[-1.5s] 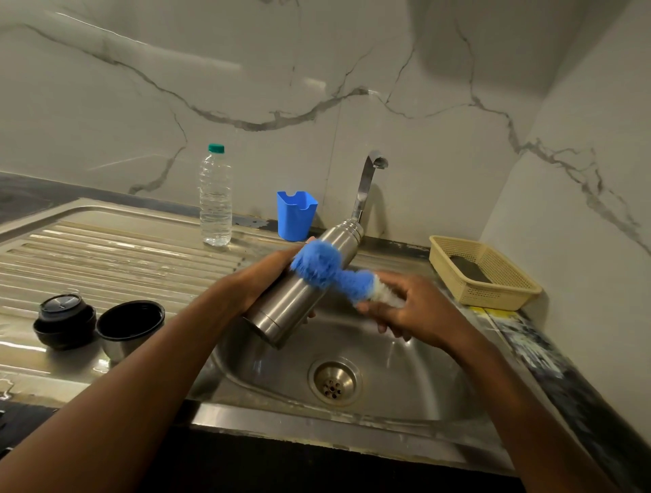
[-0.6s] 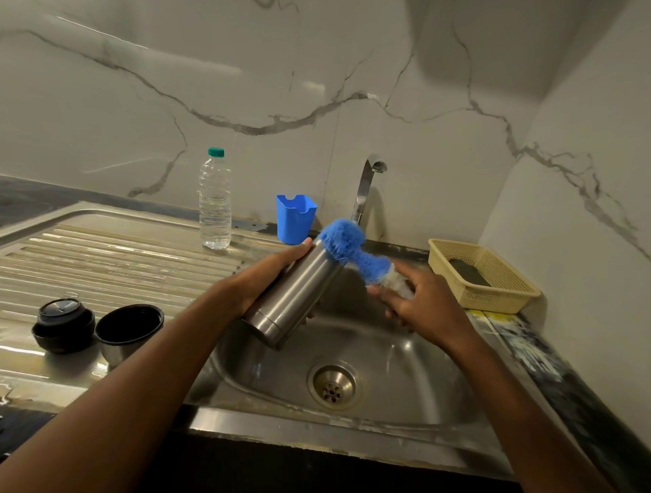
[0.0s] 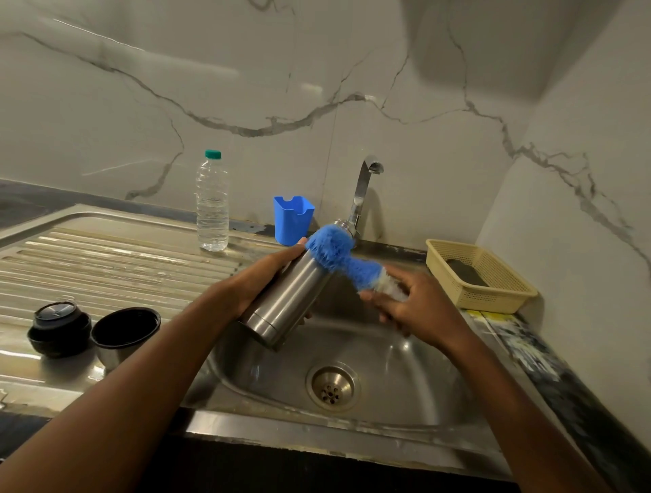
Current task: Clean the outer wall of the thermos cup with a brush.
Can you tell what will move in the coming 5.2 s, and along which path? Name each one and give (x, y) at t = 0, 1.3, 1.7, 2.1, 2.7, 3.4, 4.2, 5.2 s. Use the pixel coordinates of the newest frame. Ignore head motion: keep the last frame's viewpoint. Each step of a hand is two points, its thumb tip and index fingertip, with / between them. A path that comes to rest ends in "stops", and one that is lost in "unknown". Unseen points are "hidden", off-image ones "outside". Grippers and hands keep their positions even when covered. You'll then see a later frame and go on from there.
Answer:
stainless steel thermos: (296, 287) (305, 281) (312, 261) (306, 261) (306, 275) (299, 290) (298, 290) (294, 284)
blue and white bottle brush: (364, 272) (381, 258) (387, 248) (355, 226) (374, 245) (366, 255) (356, 270) (359, 263)
left hand: (309, 246)/(311, 280) (311, 244)/(316, 273) (319, 240)/(316, 250) (318, 228)/(317, 254) (306, 224)/(319, 271) (301, 244)/(311, 277) (299, 245)/(310, 275) (292, 241)/(306, 271)
right hand: (367, 289)/(370, 267) (377, 275)/(386, 255) (383, 267)/(392, 241) (355, 243)/(357, 226) (376, 264)/(376, 246) (366, 278)/(366, 251) (360, 292)/(357, 265) (362, 284)/(362, 258)

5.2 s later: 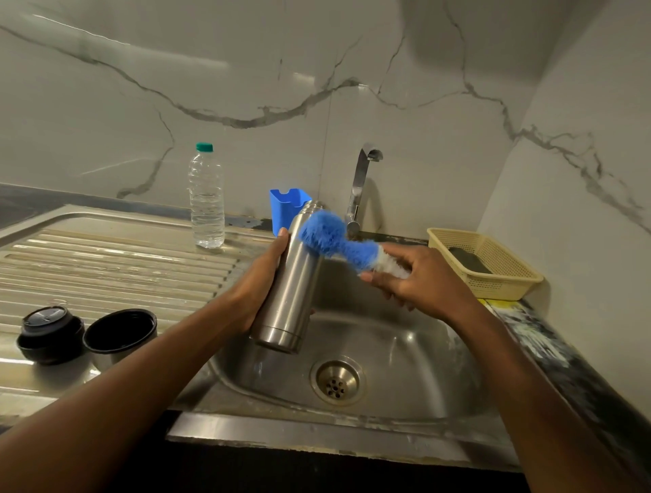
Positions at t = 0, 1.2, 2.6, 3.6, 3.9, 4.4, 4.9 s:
blue and white bottle brush: (361, 254) (353, 263) (337, 307) (343, 278) (340, 283) (341, 280) (332, 303)
left hand: (291, 234)/(306, 265) (284, 232)/(303, 260) (280, 236)/(294, 255) stops
right hand: (365, 276)/(364, 249) (357, 290)/(353, 260) (353, 320)/(342, 304) (353, 306)/(347, 285) (351, 307)/(345, 283) (352, 307)/(344, 287) (348, 323)/(337, 308)

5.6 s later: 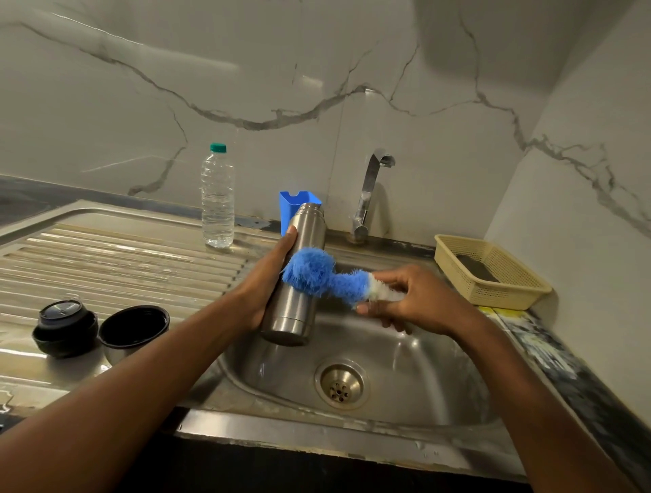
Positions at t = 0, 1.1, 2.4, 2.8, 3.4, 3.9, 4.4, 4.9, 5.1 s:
blue and white bottle brush: (351, 286) (349, 287) (342, 308) (340, 319) (353, 289) (350, 295) (343, 310) (358, 281) (355, 291)
left hand: (295, 233)/(306, 262) (296, 236)/(306, 266) (298, 238)/(306, 262) (303, 238)/(308, 263) (302, 241)/(307, 263) (299, 240)/(309, 264) (303, 240)/(310, 263) (305, 240)/(310, 265) (310, 243)/(313, 266)
right hand: (359, 315)/(352, 296) (359, 312)/(354, 293) (357, 333)/(348, 320) (357, 340)/(347, 326) (362, 314)/(358, 296) (362, 315)/(356, 300) (359, 324)/(353, 312) (365, 304)/(363, 288) (365, 311)/(362, 296)

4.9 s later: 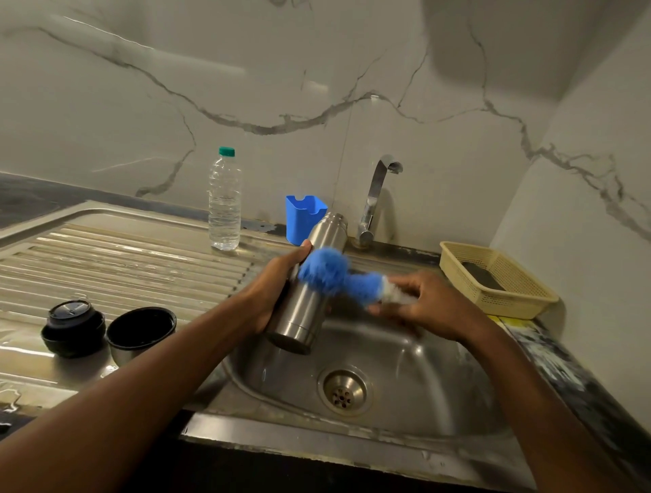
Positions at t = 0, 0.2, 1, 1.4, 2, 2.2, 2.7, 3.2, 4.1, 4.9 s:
blue and white bottle brush: (364, 287) (361, 297) (364, 294) (377, 274) (387, 257) (382, 266) (384, 260) (376, 275) (373, 274) (378, 266)
left hand: (311, 244)/(316, 269) (316, 247)/(319, 270) (314, 247)/(320, 270) (318, 250)/(321, 279) (331, 255)/(326, 283) (326, 250)/(327, 281) (314, 248)/(322, 278) (317, 253)/(321, 284) (318, 247)/(322, 277) (320, 246)/(323, 275)
right hand: (371, 310)/(369, 294) (371, 317)/(368, 302) (372, 315)/(367, 299) (378, 296)/(380, 281) (386, 277)/(389, 270) (384, 286)/(385, 281) (382, 283)/(385, 270) (380, 296)/(377, 279) (377, 290)/(377, 272) (378, 287)/(381, 271)

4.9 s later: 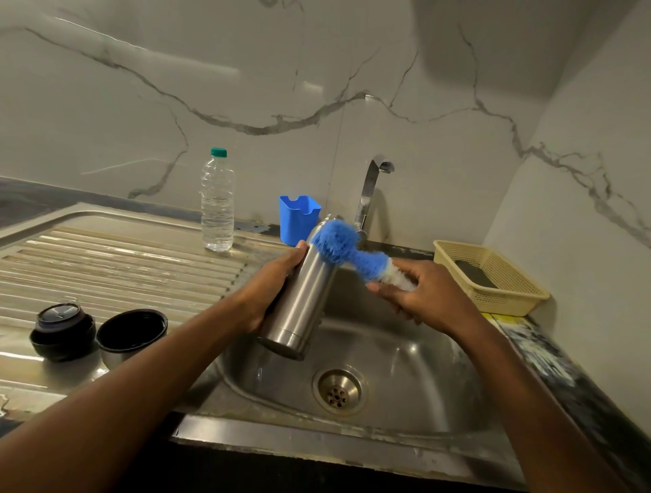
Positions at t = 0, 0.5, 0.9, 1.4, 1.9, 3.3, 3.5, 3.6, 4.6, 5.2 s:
stainless steel thermos: (306, 290) (306, 289) (304, 288) (299, 279) (294, 274) (299, 288) stops
blue and white bottle brush: (370, 265) (370, 268) (362, 279) (345, 302) (344, 311) (354, 282) (346, 309) (346, 302) (356, 269) (345, 297)
left hand: (312, 246)/(316, 274) (310, 246)/(315, 275) (306, 244)/(313, 270) (289, 238)/(302, 263) (282, 237)/(294, 264) (305, 241)/(308, 270) (301, 242)/(306, 270) (300, 242)/(306, 269) (309, 233)/(307, 262) (296, 246)/(304, 269)
right hand: (370, 286)/(373, 271) (369, 288)/(369, 272) (364, 299)/(363, 285) (355, 323)/(352, 314) (356, 332)/(352, 325) (357, 301)/(357, 290) (358, 331)/(352, 323) (357, 320)/(353, 309) (362, 295)/(357, 274) (360, 317)/(350, 294)

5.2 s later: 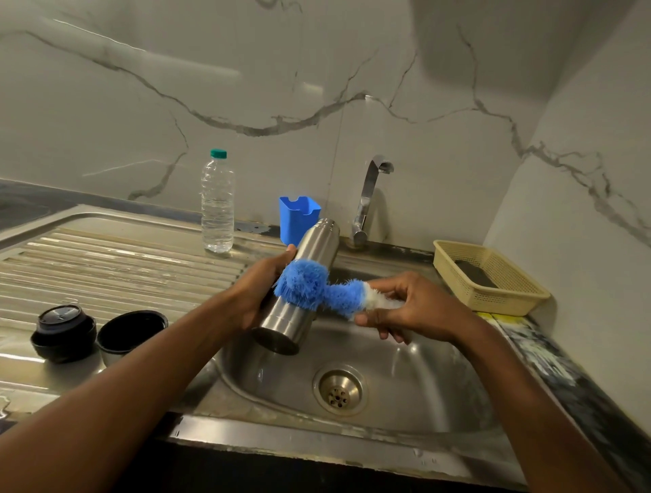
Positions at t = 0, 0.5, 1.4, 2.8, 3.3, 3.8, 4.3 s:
blue and white bottle brush: (345, 298) (346, 283) (339, 306) (364, 269) (370, 262) (381, 249) (379, 249)
left hand: (296, 247)/(304, 269) (290, 245)/(300, 261) (296, 242)/(304, 261) (306, 245)/(313, 273) (317, 248)/(319, 277) (335, 288)/(321, 253) (328, 290)/(310, 251)
right hand: (360, 317)/(350, 295) (355, 308)/(350, 282) (352, 329)/(344, 312) (364, 293)/(364, 271) (370, 282)/(372, 269) (379, 267)/(383, 259) (379, 270)/(382, 250)

